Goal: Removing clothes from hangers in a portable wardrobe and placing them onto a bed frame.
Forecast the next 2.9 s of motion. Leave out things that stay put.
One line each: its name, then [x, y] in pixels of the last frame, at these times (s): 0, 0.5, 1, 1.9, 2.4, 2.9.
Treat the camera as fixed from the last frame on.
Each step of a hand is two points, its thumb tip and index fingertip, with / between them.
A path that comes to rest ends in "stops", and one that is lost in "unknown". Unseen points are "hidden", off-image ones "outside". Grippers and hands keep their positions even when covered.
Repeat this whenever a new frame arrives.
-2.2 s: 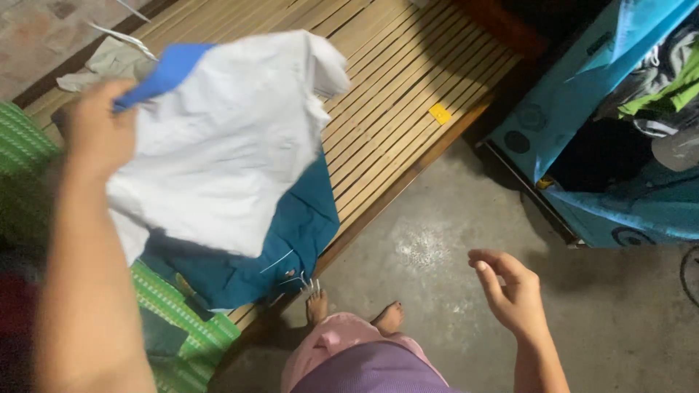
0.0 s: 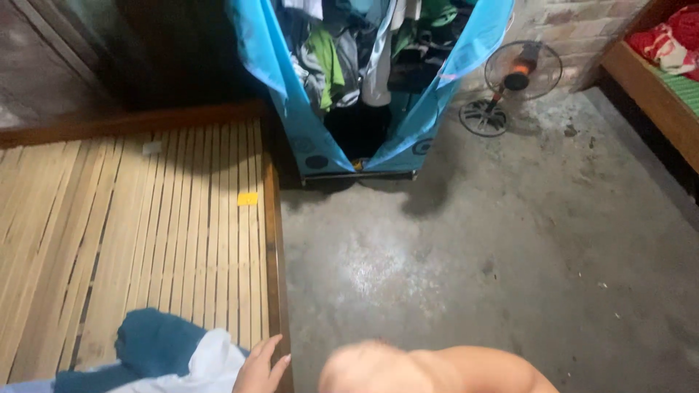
left hand: [285, 356]/[276, 334] [327, 264]/[315, 242] [325, 191]/[318, 172] [332, 20]/[334, 1] outside outside
right hand: outside/[341, 372] [420, 240]/[417, 225] [396, 193]/[393, 182] outside outside outside

